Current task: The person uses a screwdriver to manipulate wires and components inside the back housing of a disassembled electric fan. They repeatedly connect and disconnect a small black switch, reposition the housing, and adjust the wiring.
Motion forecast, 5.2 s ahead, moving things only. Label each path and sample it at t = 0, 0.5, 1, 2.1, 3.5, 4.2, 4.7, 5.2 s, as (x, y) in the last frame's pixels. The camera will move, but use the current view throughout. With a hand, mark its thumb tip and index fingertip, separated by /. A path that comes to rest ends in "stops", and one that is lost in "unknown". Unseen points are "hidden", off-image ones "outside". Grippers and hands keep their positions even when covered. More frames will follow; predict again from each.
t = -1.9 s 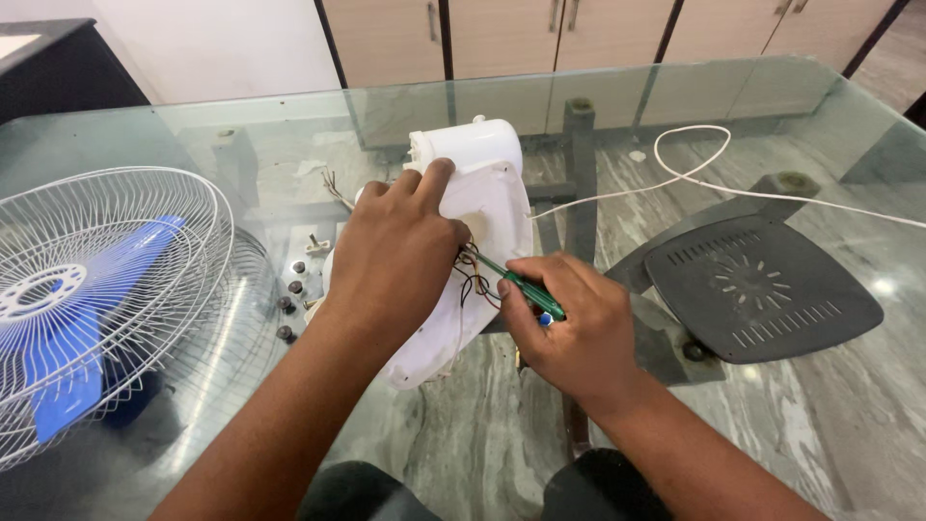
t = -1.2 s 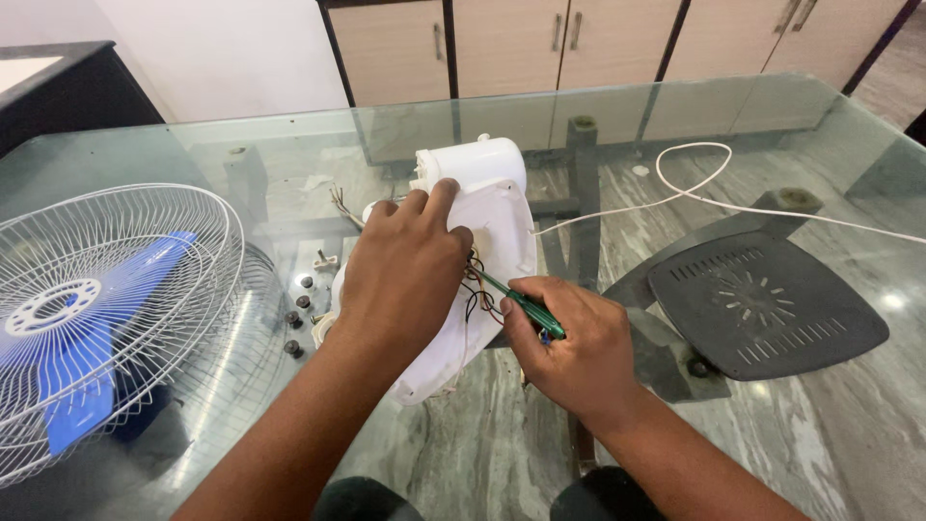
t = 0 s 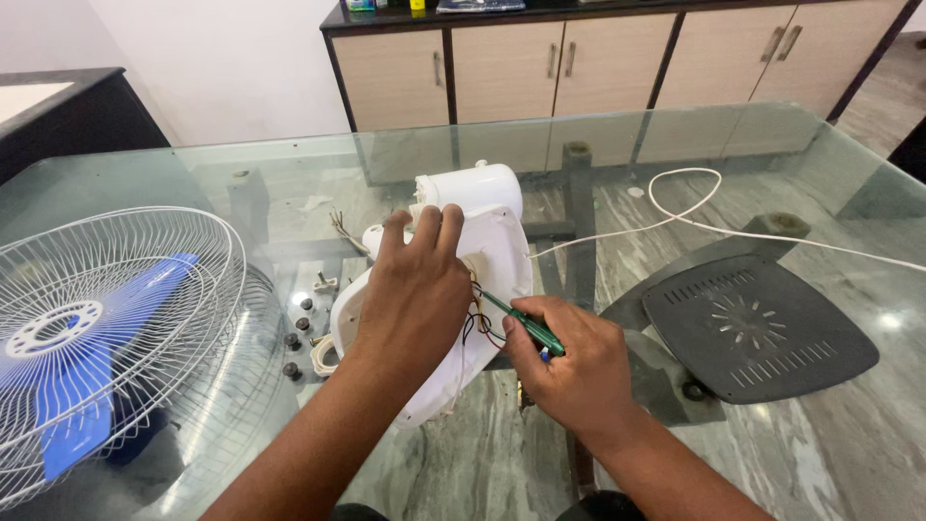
white fan base housing: (475, 307) (473, 308) (474, 307) (432, 316) stops
green screwdriver: (527, 321) (526, 322) (582, 267) (467, 339) (477, 335) (481, 337) (479, 342) (473, 338)
small black switch with wires: hidden hidden (478, 289) (421, 399) stops
switch panel with blue buttons: (535, 365) (535, 365) (535, 365) (494, 399) (488, 400) (492, 397) (494, 404) (491, 392)
left hand: (451, 282)/(437, 282) (470, 296)/(450, 286) (470, 285)/(449, 282) (390, 403)/(377, 390) (303, 317)/(301, 304) (324, 330)/(324, 320) (320, 325)/(322, 313) (345, 304)/(348, 288)
right hand: (507, 321)/(516, 305) (507, 323)/(518, 310) (556, 300)/(551, 267) (466, 381)/(462, 363) (475, 375)/(471, 357) (474, 374)/(470, 357) (474, 379)/(472, 362) (469, 376)/(467, 355)

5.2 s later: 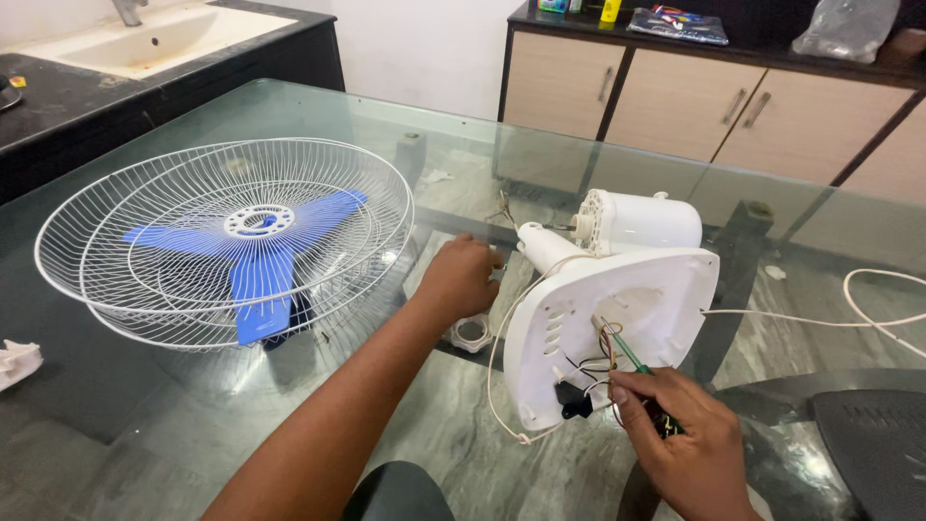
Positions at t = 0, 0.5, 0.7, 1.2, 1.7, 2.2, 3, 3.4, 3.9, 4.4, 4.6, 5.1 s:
green screwdriver: (634, 360) (638, 361) (638, 360) (638, 358) (642, 361) (643, 358) (634, 363) (634, 363) (681, 353) (657, 341) (650, 345) (653, 361)
small black switch with wires: (573, 399) (578, 400) (576, 401) (576, 399) (578, 400) (580, 398) (573, 405) (574, 404) (582, 399) (582, 399) (591, 403) (595, 400)
switch panel with blue buttons: (666, 423) (672, 424) (676, 425) (674, 422) (675, 424) (679, 420) (668, 425) (668, 426) (697, 423) (651, 404) (667, 415) (711, 444)
left hand: (493, 282)/(498, 268) (484, 272)/(503, 262) (475, 259)/(499, 238) (459, 262)/(479, 248) (479, 248)/(477, 241) (472, 253)/(481, 246) (469, 276)/(484, 276) (470, 274)/(489, 266) (469, 252)/(488, 240) (521, 296)/(539, 278) (573, 349)/(559, 318) (532, 315)/(533, 308)
right hand: (618, 395)/(620, 375) (622, 393)/(622, 374) (625, 393)/(624, 375) (624, 394)/(626, 377) (625, 392)/(625, 375) (626, 394)/(625, 376) (620, 393)/(620, 377) (620, 393)/(619, 376) (653, 378)/(658, 361) (611, 377)/(638, 349) (601, 380)/(628, 346) (627, 391)/(644, 391)

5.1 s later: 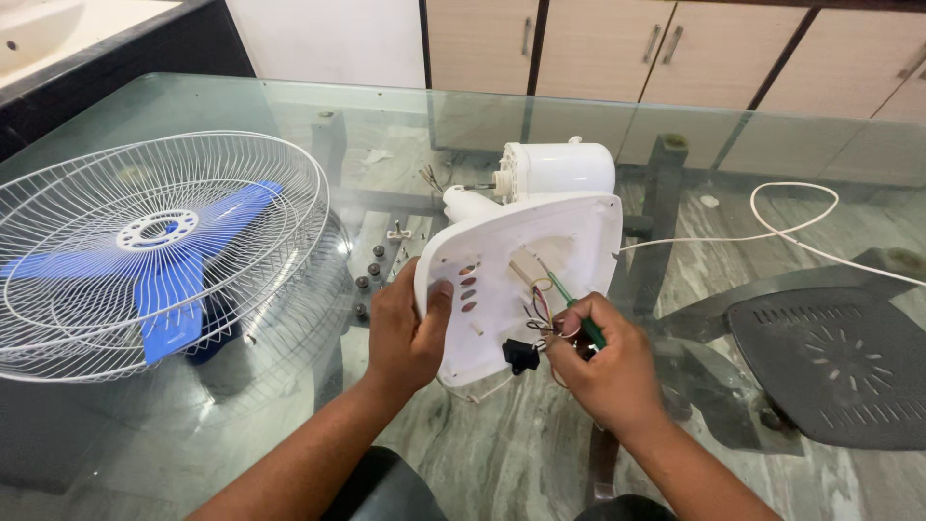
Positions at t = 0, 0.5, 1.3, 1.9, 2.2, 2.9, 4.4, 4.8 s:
white fan base housing: (518, 287) (501, 269) (477, 263) (571, 300) (577, 299) (554, 297) (515, 282) (525, 276)
green screwdriver: (574, 307) (653, 266) (636, 280) (720, 254) (796, 243) (697, 258) (659, 304) (681, 280)
small black switch with wires: (521, 355) (649, 362) (596, 348) (698, 323) (778, 322) (677, 340) (627, 359) (645, 354)
switch panel with blue buttons: (629, 375) (675, 397) (647, 408) (707, 372) (770, 377) (713, 380) (700, 429) (721, 419)
left hand: (445, 282)/(448, 274) (421, 259)/(428, 251) (391, 255)/(401, 241) (515, 354)/(490, 270) (502, 358)/(488, 267) (477, 323)/(469, 253) (442, 309)/(445, 271) (452, 319)/(450, 273)
right hand: (554, 340)/(570, 337) (690, 319)/(683, 304) (606, 311)/(644, 326) (726, 270)/(733, 275) (784, 264)/(785, 275) (695, 286)/(719, 293) (625, 319)/(645, 270) (646, 275)/(650, 254)

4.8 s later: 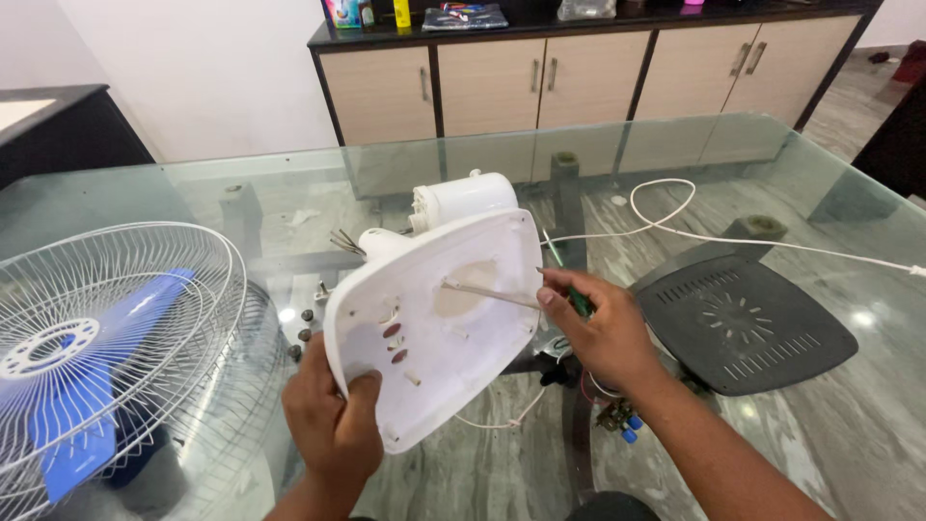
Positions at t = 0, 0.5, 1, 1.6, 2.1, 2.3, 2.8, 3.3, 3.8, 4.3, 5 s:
white fan base housing: (434, 321) (501, 338) (500, 307) (497, 350) (513, 345) (509, 360) (553, 302) (808, 130) (854, 137) outside (829, 141)
green screwdriver: (574, 294) (562, 264) (578, 265) (604, 282) (635, 280) (630, 288) (722, 260) hidden hidden hidden hidden
small black switch with wires: (558, 369) (611, 509) stops
switch panel with blue buttons: (619, 418) (548, 488) stops
white power cord with plug: (654, 224) (654, 224) (654, 224) (658, 245) (647, 277) (435, 119) (328, 108) (530, 162) (648, 202) (598, 232) (645, 259)
left hand: (368, 381)/(358, 335) (410, 414)/(424, 362) (385, 372)/(392, 300) (479, 351)/(458, 299) (453, 58)/(426, 31) outside outside outside outside/(657, 74) (744, 64)/(731, 107) (578, 116)/(605, 158)
right hand: (542, 296)/(545, 275) (565, 324)/(554, 281) (568, 307)/(571, 278) (588, 313)/(584, 291) (600, 311)/(606, 288) (603, 315)/(603, 298) (649, 280)/(662, 257) (863, 212)/(824, 217) (907, 223)/(869, 227) outside (912, 256)/(849, 244)

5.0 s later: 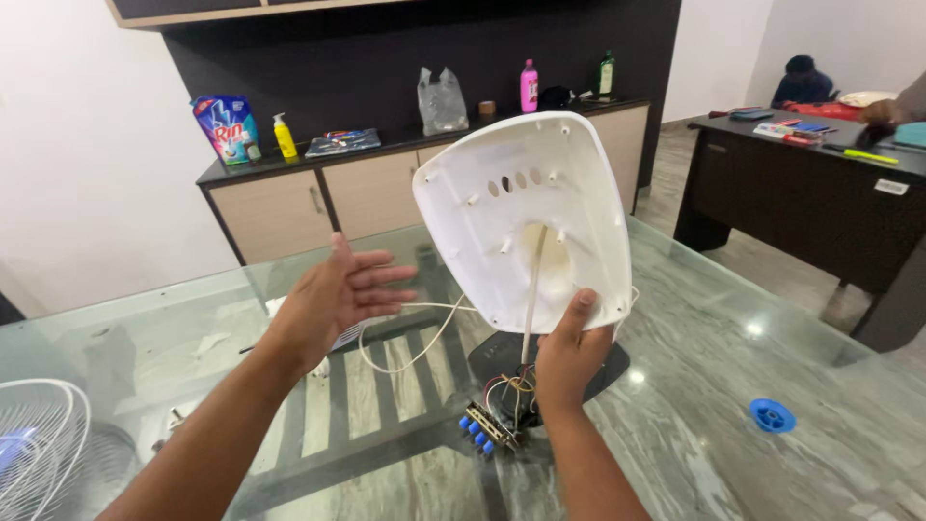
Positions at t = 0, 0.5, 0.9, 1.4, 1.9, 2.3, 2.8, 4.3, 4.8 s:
white fan base housing: (528, 224) (377, 332) (325, 367) (294, 448) (297, 467) (287, 472) (305, 456) (305, 479) (293, 485)
green screwdriver: hidden hidden hidden (425, 424) (480, 398) (464, 416) stops
small black switch with wires: (530, 417) (530, 417) (530, 417) (530, 417) (530, 417) (530, 417) hidden (392, 513) (399, 406)
switch panel with blue buttons: (485, 428) (485, 428) (485, 428) (485, 428) (485, 428) (485, 428) (485, 428) outside outside
left hand: (333, 238)/(388, 258) (107, 429)/(193, 417) (164, 460)/(239, 413) (197, 438)/(221, 436) (212, 459)/(220, 452) (211, 467)/(198, 423) (239, 476)/(218, 441) (224, 500)/(219, 464) (216, 506)/(173, 469)
right hand: (589, 295)/(572, 290) (461, 349)/(451, 356) (425, 379)/(425, 383) (379, 442)/(397, 413) (450, 406)/(467, 398) (464, 370)/(474, 370) outside outside/(380, 499) (368, 446)/(405, 404)

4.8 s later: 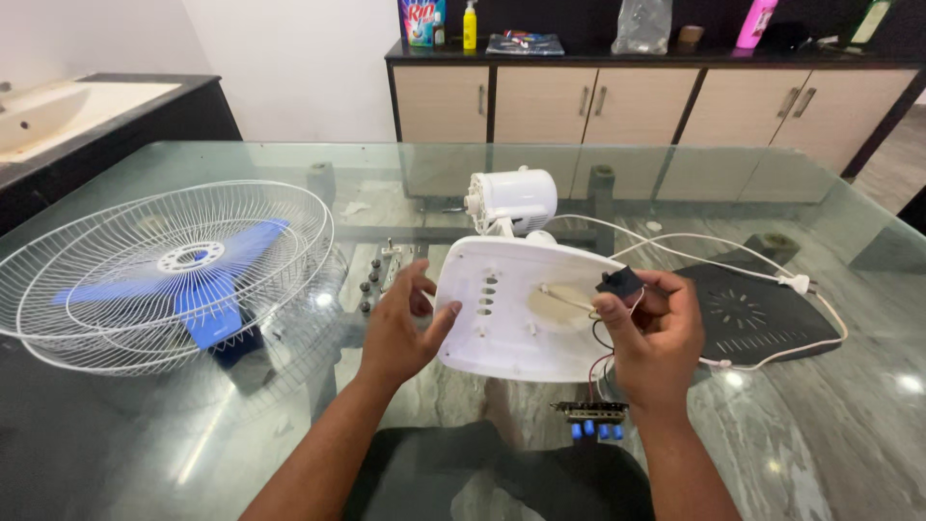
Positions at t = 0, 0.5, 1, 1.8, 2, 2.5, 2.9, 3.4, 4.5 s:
white fan base housing: (528, 311) (526, 312) (526, 312) (537, 312) (546, 319) (509, 304) (520, 311) (549, 330) (552, 333)
small black switch with wires: (621, 284) (591, 302) (571, 303) (564, 324) (570, 324) (562, 330) (557, 327) (579, 328) (631, 358)
switch panel with blue buttons: (592, 418) (594, 437) (511, 375) (506, 442) stops
left hand: (451, 309)/(426, 270) (601, 460)/(596, 381) (517, 379)/(505, 348) (452, 333)/(448, 316) (456, 336)/(469, 317) (418, 303)/(432, 294) (428, 296)/(439, 297) (457, 327)/(465, 314) (475, 340)/(477, 321)
right hand: (602, 301)/(634, 281) (595, 308)/(611, 280) (558, 328)/(587, 302) (558, 345)/(583, 320) (564, 342)/(590, 319) (566, 348)/(585, 321) (559, 344)/(578, 313) (561, 334)/(582, 317) (581, 364)/(605, 335)

